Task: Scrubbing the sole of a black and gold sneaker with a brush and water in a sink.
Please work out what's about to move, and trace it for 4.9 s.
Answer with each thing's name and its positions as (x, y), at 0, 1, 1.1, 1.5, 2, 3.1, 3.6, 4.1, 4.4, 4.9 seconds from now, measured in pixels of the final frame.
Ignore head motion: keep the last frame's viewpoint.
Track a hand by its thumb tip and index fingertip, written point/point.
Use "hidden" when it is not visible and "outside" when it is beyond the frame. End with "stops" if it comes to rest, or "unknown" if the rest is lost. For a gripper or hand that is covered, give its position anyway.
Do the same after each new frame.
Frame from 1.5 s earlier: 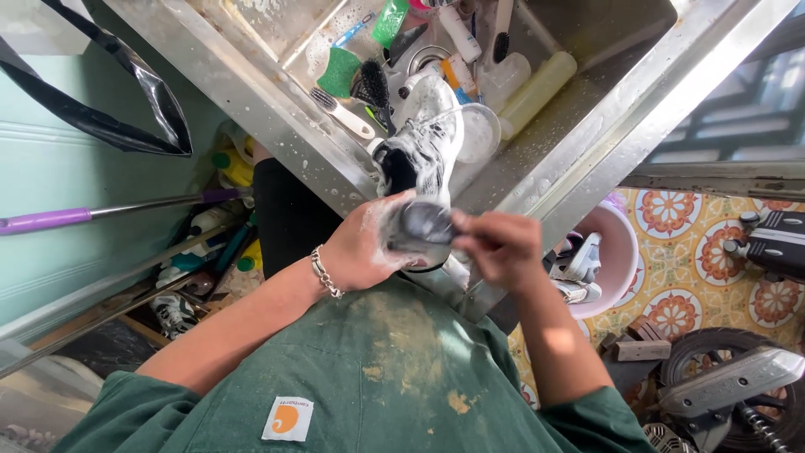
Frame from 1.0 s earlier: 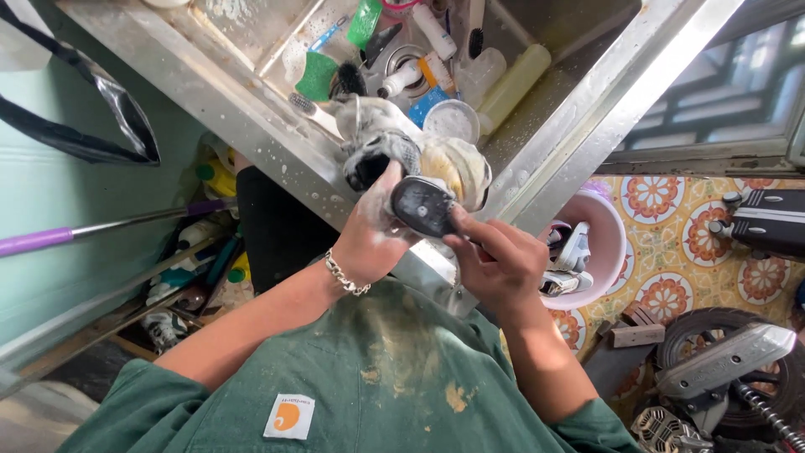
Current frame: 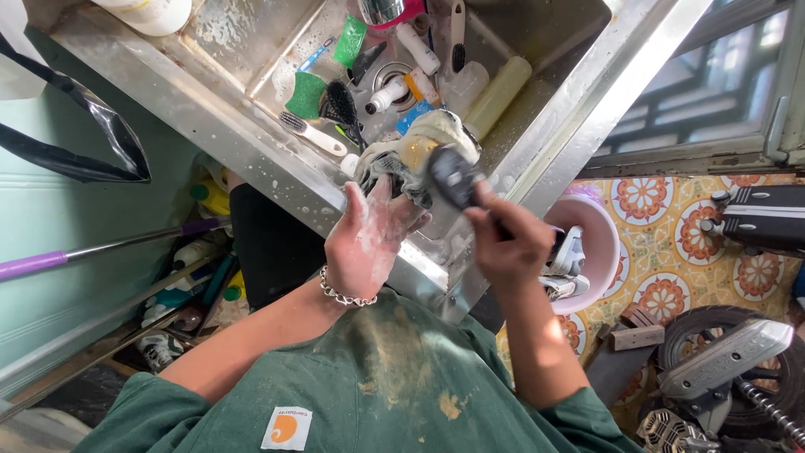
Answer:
black and gold sneaker: (413, 154) (414, 155) (407, 155) (413, 149) (392, 160) (396, 191) (388, 203) (387, 187) (383, 189) (373, 200)
black oval-headed scrub brush: (460, 184) (428, 219) (468, 177) (426, 187) (456, 195) (491, 144) (511, 155) (523, 140) (432, 179) (447, 186)
left hand: (349, 188)/(413, 165) (329, 186)/(406, 165) (327, 183)/(405, 161) (328, 185)/(404, 169) (340, 201)/(403, 182) (350, 263)/(347, 229) (374, 207)/(372, 226) (370, 233)/(360, 234) (385, 243)/(361, 242) (403, 260)/(398, 269)
right hand: (460, 212)/(471, 206) (450, 223)/(454, 210) (468, 203)/(478, 190) (442, 215)/(449, 199) (463, 216)/(473, 202) (457, 173)/(467, 171) (460, 188)/(476, 178) (502, 181)/(518, 158) (444, 217)/(452, 208) (462, 210)/(470, 199)

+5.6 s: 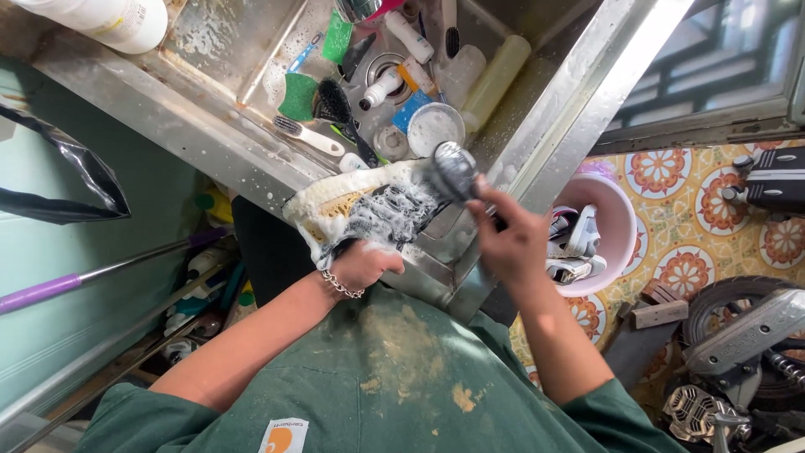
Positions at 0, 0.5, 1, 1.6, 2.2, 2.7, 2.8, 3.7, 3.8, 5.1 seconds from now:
black and gold sneaker: (371, 204) (373, 202) (382, 197) (385, 196) (376, 205) (388, 201) (383, 198) (385, 196) (385, 199) (373, 204)
black oval-headed scrub brush: (460, 179) (465, 176) (390, 222) (381, 214) (415, 178) (374, 240) (417, 206) (387, 202) (397, 234) (447, 181)
left hand: (404, 268)/(401, 270) (408, 273)/(405, 270) (419, 263)/(417, 255) (422, 267)/(418, 258) (430, 263)/(415, 256) (417, 266)/(403, 251) (417, 265)/(403, 250) (407, 254)/(403, 245) (406, 257)/(403, 247) (422, 263)/(411, 248)
right hand: (459, 212)/(468, 202) (475, 205)/(483, 198) (421, 226)/(429, 217) (416, 225)/(415, 214) (432, 204)/(435, 195) (409, 238)/(409, 229) (436, 218)/(441, 209) (414, 226)/(415, 214) (420, 239)/(421, 228) (453, 211)/(461, 199)

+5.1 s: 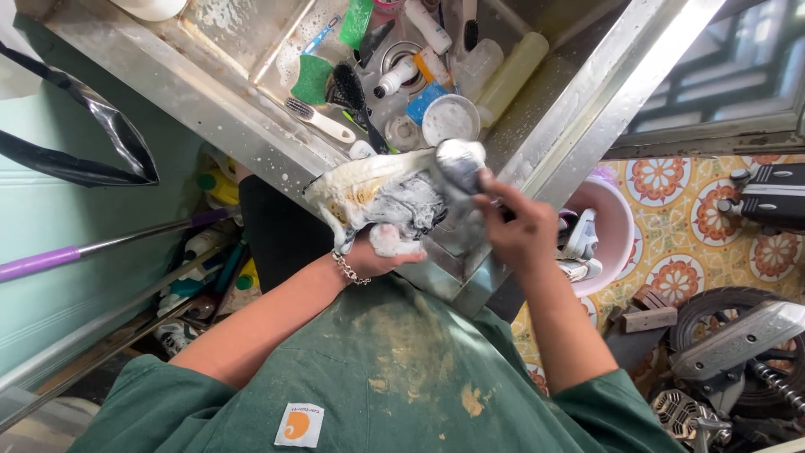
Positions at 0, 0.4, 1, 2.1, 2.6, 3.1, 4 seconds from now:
black and gold sneaker: (387, 191) (389, 176) (408, 173) (392, 165) (395, 159) (398, 155) (356, 112)
black oval-headed scrub brush: (467, 172) (437, 185) (456, 171) (462, 157) (417, 203) (406, 199) (353, 160)
left hand: (434, 254)/(423, 238) (437, 245)/(421, 232) (335, 175)/(397, 137) (385, 211)/(389, 195) (389, 189)/(394, 191) (359, 201)/(358, 195) (300, 140)/(318, 130)
right hand: (471, 203)/(479, 192) (446, 216)/(453, 207) (470, 199)/(475, 186) (475, 185)/(482, 176) (450, 205)/(454, 197) (432, 215)/(439, 203) (391, 187)/(393, 179)

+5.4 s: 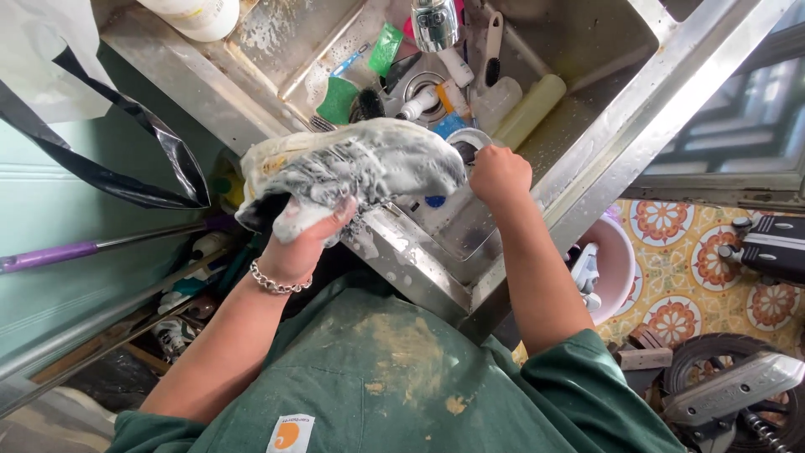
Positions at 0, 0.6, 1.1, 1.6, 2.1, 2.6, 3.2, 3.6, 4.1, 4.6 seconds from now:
black and gold sneaker: (352, 170) (353, 189) (338, 165) (327, 161) (350, 164) (373, 183) (474, 241) (469, 242) stops
black oval-headed scrub brush: (465, 152) (405, 159) (370, 144) stops
blue rectangular scrub brush: (447, 126) (447, 126) (447, 126) (420, 92) (457, 157) (449, 152) (592, 182) (545, 248) (607, 227) (570, 262)
left hand: (361, 190)/(349, 168) (303, 166)/(316, 164) (347, 200)/(314, 216) (316, 178)/(232, 165) (330, 173)/(310, 92) (346, 193)/(316, 121) (449, 284)/(423, 256) (449, 295)/(431, 228) (446, 287)/(426, 228) (443, 283)/(423, 226)
right hand: (482, 174)/(484, 174) (421, 184)/(417, 164) (442, 130)/(445, 124) (425, 128)/(435, 107) (456, 180)/(469, 157) (452, 165)/(457, 156) (572, 184)/(597, 155) (500, 234)/(516, 211) (519, 211)/(535, 192) (500, 231)/(511, 209)

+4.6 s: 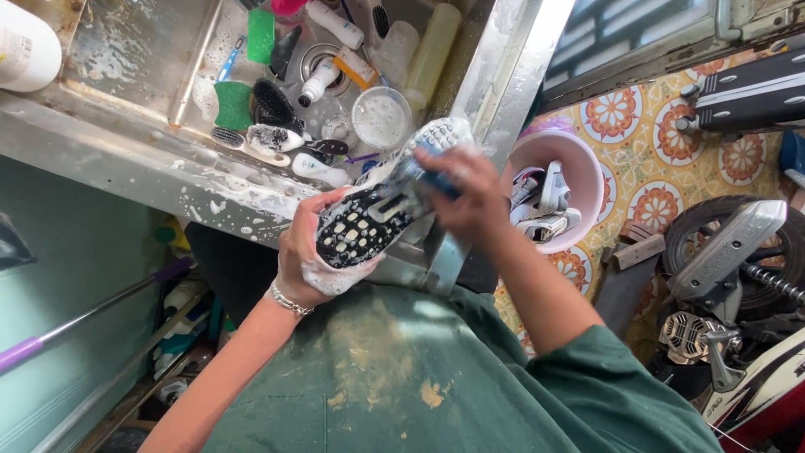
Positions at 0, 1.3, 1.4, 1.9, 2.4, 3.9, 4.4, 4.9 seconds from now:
blue rectangular scrub brush: (434, 176) (293, 270) (327, 221) (283, 297) (456, 173) (427, 182) (460, 141) (431, 204)
left hand: (379, 250)/(333, 200) (373, 241)/(326, 187) (380, 247)/(332, 190) (373, 234)/(331, 195) (377, 246)/(330, 198) (377, 241)/(324, 198) (382, 248)/(326, 197) (386, 249)/(329, 201)
right hand: (420, 178)/(421, 151) (343, 239)/(325, 226) (358, 213)/(346, 191) (332, 270)/(314, 253) (447, 174)/(446, 151) (408, 184)/(409, 165) (434, 142)/(437, 122) (415, 200)/(417, 178)

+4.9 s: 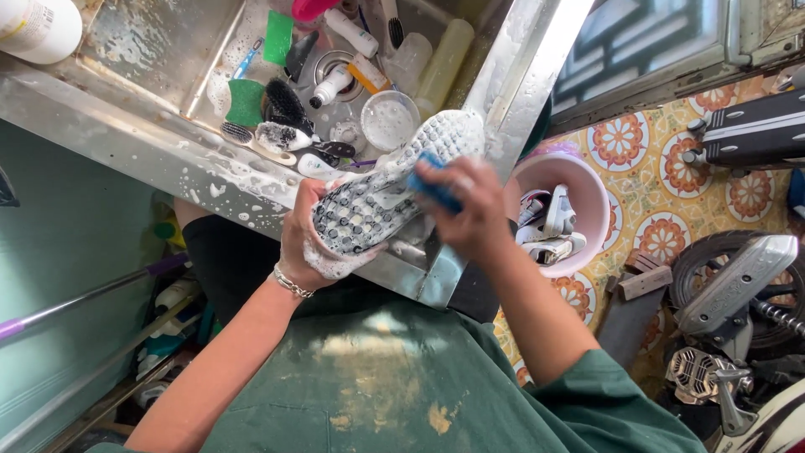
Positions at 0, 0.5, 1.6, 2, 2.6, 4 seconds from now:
blue rectangular scrub brush: (434, 182) (483, 160) (377, 184) (343, 215) (468, 161) (405, 198)
left hand: (386, 246)/(331, 191) (385, 247)/(330, 193) (380, 227)/(338, 193) (373, 227)/(339, 198) (382, 235)/(336, 197) (383, 238)/(333, 193)
right hand: (419, 195)/(421, 173) (459, 176)/(461, 153) (354, 217)/(339, 194) (340, 237)/(324, 220) (442, 184)/(439, 161) (401, 203)/(399, 180)

